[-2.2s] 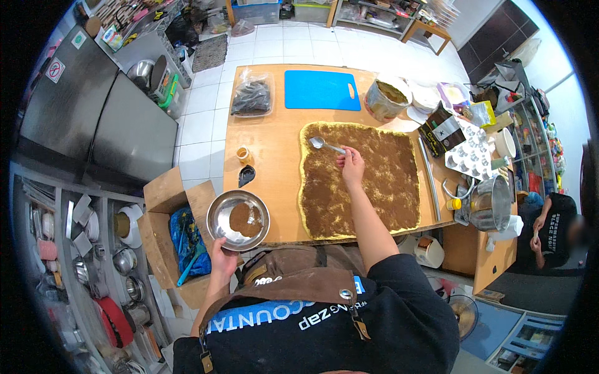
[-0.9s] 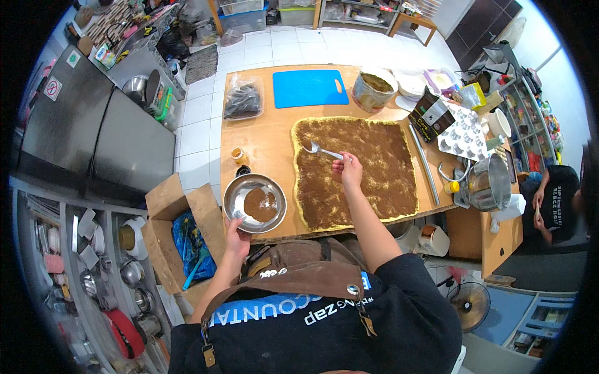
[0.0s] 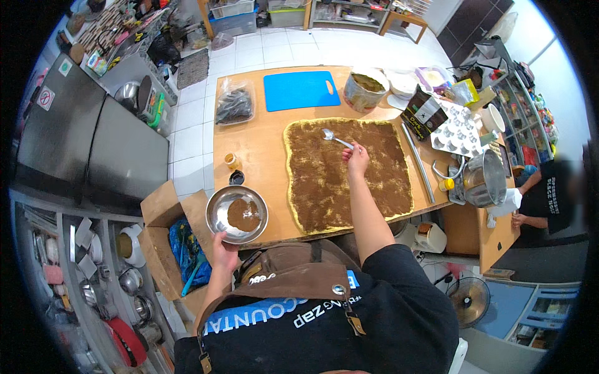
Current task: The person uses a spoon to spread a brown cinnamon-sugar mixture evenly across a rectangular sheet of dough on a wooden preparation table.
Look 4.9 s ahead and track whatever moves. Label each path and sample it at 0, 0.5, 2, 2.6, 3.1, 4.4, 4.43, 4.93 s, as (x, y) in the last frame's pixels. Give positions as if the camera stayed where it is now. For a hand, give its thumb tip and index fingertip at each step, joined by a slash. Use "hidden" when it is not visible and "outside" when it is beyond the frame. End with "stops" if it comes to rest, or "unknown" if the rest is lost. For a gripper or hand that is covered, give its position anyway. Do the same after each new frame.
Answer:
metal spoon: (338, 140) (354, 142) (326, 194) (373, 188) (372, 176) (413, 189) (413, 187) (409, 160)
steel bowl of cinnamon sugar: (237, 214) (241, 209) (296, 203) (303, 198) (274, 204) (266, 194) (266, 194) (272, 200)
left hand: (223, 233)/(224, 224) (225, 227)/(230, 218) (271, 215)/(276, 207) (285, 213)/(288, 205) (258, 222)/(261, 212) (247, 209)/(252, 201) (247, 209)/(252, 201) (257, 218)/(260, 207)
right hand: (356, 144)/(351, 143) (371, 148)/(367, 146) (352, 203)/(345, 199) (396, 193)/(389, 191) (394, 184)/(388, 182) (427, 202)/(422, 199) (427, 200)/(423, 197) (426, 169)/(422, 167)

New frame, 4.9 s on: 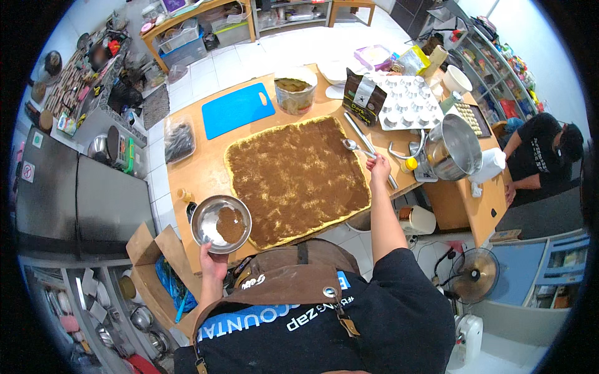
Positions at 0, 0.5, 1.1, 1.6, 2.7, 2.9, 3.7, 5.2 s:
metal spoon: (360, 150) (348, 125) (332, 122) (244, 188) (323, 130) (326, 129) (221, 226) (202, 161)
steel bowl of cinnamon sugar: (221, 224) (228, 230) (208, 236) (226, 212) (210, 222) (206, 227) (210, 222) (202, 169)
left hand: (209, 244)/(212, 233) (217, 252)/(219, 240) (199, 257)/(202, 245) (218, 232)/(215, 219) (203, 240)/(207, 231) (200, 245)/(202, 236) (205, 241)/(213, 236) (188, 259)/(168, 254)
right hand: (380, 154)/(376, 153) (365, 127)/(361, 127) (349, 120)/(346, 121) (276, 184)/(272, 184) (345, 132)/(340, 133) (347, 131)/(342, 131) (261, 212)/(261, 202) (333, 208)/(332, 207)

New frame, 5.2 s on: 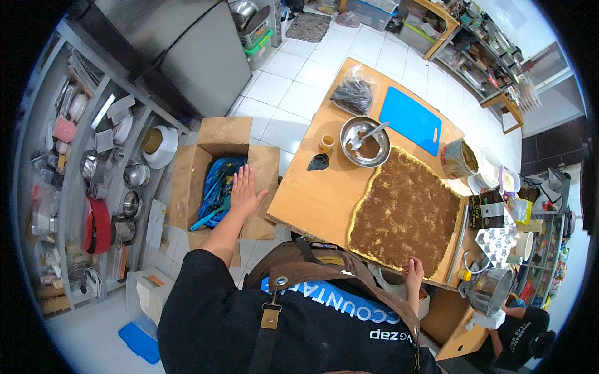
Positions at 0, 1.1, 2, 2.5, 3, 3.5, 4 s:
clear plastic container with bag of dark pieces: (355, 93) (355, 93) (355, 93) (355, 93) (358, 92) (331, 75) (302, 209)
left hand: (266, 191)/(250, 169) (281, 177)/(278, 159) (288, 158)/(278, 136) (318, 118)/(307, 103) (331, 100)/(331, 100) (287, 94)/(292, 92) (270, 225)/(275, 220)
right hand: (412, 261)/(409, 259) (407, 280)/(405, 279) (415, 274)/(413, 271) (436, 278)/(434, 277) (389, 333)/(388, 332) (411, 310)/(410, 309) (379, 198)/(373, 195)

